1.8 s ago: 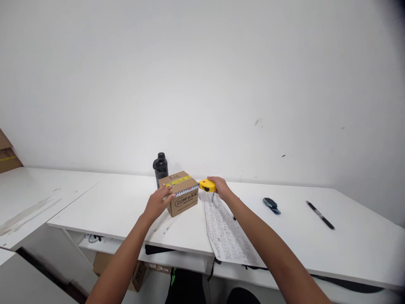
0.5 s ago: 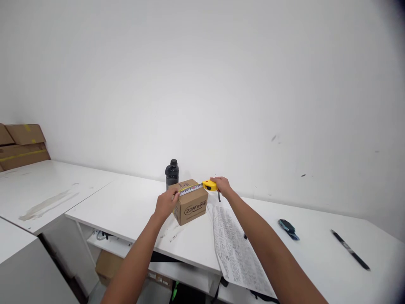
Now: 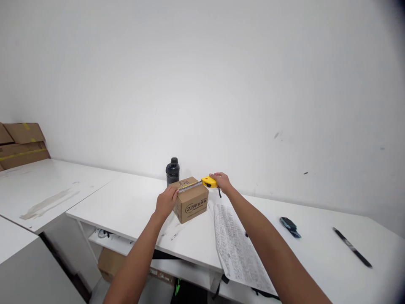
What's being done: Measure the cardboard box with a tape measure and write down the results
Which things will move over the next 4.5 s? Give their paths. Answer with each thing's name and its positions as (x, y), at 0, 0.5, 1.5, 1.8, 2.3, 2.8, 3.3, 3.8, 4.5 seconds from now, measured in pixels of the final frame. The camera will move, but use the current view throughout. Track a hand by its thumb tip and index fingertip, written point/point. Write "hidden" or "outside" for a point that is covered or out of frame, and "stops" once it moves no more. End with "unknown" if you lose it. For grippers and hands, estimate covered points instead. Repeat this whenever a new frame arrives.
small cardboard box with yellow tape: (190, 199) (190, 199) (190, 199) (190, 199) (195, 192) (202, 215) (202, 229) (202, 222) (202, 228)
yellow tape measure: (209, 182) (210, 183) (215, 183) (233, 232) outside (231, 246) (190, 193) (243, 219) (186, 194)
left hand: (177, 190)/(179, 190) (178, 190)/(179, 191) (180, 191)/(180, 192) (213, 230)/(212, 224) (196, 197)/(191, 181) (195, 220)/(197, 204) (190, 211)/(178, 200) (188, 206)/(184, 199) (185, 209)/(178, 201)
right hand: (209, 174)/(213, 175) (210, 175)/(215, 176) (217, 177)/(218, 179) (233, 214)/(228, 214) outside unknown

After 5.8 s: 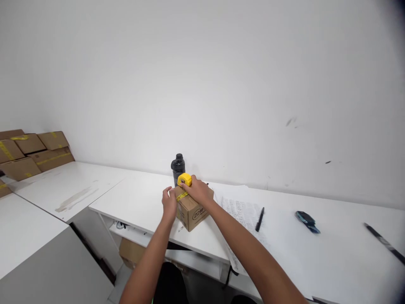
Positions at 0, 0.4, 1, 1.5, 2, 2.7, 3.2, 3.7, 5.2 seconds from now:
yellow tape measure: (185, 180) (183, 181) (201, 195) (197, 192) (199, 201) (211, 214) (211, 216) (211, 216) (192, 185)
left hand: (174, 189)/(173, 186) (177, 183)/(181, 184) (183, 186)/(186, 188) (187, 182)/(184, 190) (193, 185)/(189, 190) (193, 184)/(189, 190) (193, 184)/(191, 191) (193, 184)/(191, 191) (187, 178)/(188, 186)
right hand: (182, 184)/(190, 183) (180, 183)/(189, 183) (196, 198)/(205, 193) (195, 198)/(203, 193) (196, 206)/(205, 205) (208, 221)/(220, 224) (208, 223)/(219, 225) (208, 223)/(219, 226) (189, 191)/(197, 191)

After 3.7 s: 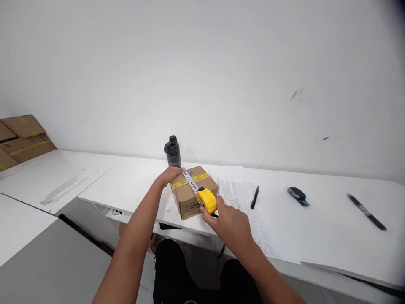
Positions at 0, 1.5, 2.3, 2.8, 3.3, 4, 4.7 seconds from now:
small cardboard box with yellow tape: (194, 192) (190, 196) (182, 201) (179, 207) (184, 206) (187, 201) (187, 202)
yellow tape measure: (207, 200) (186, 170) (183, 169) (165, 179) (173, 178) (213, 186) (216, 187)
left hand: (187, 168)/(185, 175) (180, 162)/(182, 170) (157, 190)/(158, 195) (167, 198)/(156, 191) (165, 191)/(163, 183) (167, 189)/(169, 180) (167, 189)/(170, 180)
right hand: (204, 208)/(216, 209) (183, 176)/(191, 175) (183, 171)/(186, 171) (164, 188)/(172, 185) (174, 188)/(179, 179) (216, 198)/(223, 193) (218, 198)/(230, 196)

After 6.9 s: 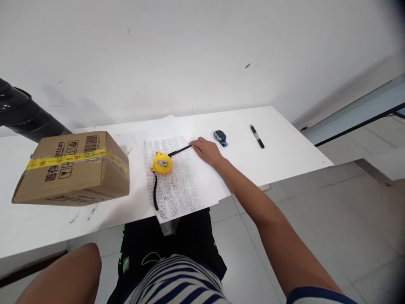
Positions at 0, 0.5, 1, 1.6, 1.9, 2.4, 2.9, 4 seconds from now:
thin black pen: (180, 150) (179, 150) (179, 148) (204, 157) (198, 151) (198, 153) (199, 152) (200, 152)
right hand: (193, 146)/(189, 144) (193, 146)/(189, 144) (192, 146)/(188, 143) (185, 151)/(186, 159) (183, 152)/(191, 159) (183, 154)/(192, 160) stops

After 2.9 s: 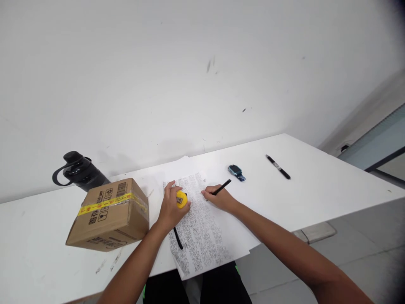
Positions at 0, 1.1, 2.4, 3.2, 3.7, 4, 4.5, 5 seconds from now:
yellow tape measure: (181, 199) (182, 199) (182, 200) (182, 199) (182, 199) (185, 203) (177, 225) (133, 254)
thin black pen: (219, 188) (220, 188) (227, 192) (199, 183) (196, 186) (196, 182) (191, 199) (191, 199)
left hand: (187, 203)/(182, 190) (186, 203)/(182, 191) (187, 202)/(181, 188) (188, 202)/(179, 185) (188, 201)/(180, 185) (192, 210)/(187, 189) (190, 251)/(161, 230) outside/(50, 291)
right hand: (203, 192)/(213, 198) (204, 191)/(215, 197) (206, 185)/(208, 194) (212, 180)/(211, 178) (210, 183)/(207, 178) (206, 185)/(203, 177) (184, 218)/(173, 196) outside/(78, 270)

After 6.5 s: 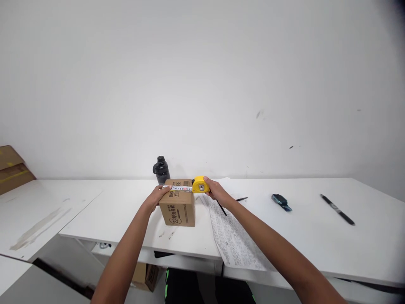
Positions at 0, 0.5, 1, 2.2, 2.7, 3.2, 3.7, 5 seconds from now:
small cardboard box with yellow tape: (178, 203) (178, 203) (178, 203) (185, 214) (173, 216) (181, 219) (184, 223) (187, 221)
yellow tape measure: (201, 185) (200, 193) (201, 224) (188, 184) (181, 175) (165, 195) (157, 199) (158, 202)
left hand: (173, 184)/(168, 189) (167, 174)/(165, 181) (179, 175)/(174, 180) (177, 182)/(178, 192) (151, 206)/(154, 203) (167, 214)/(159, 207) (167, 215)/(169, 207) (165, 215)/(161, 206)
right hand: (204, 176)/(200, 187) (204, 189)/(199, 190) (200, 222)/(198, 216) (192, 177)/(185, 188) (183, 173)/(186, 183) (164, 200)/(168, 200) (158, 208)/(158, 202) (157, 209)/(165, 207)

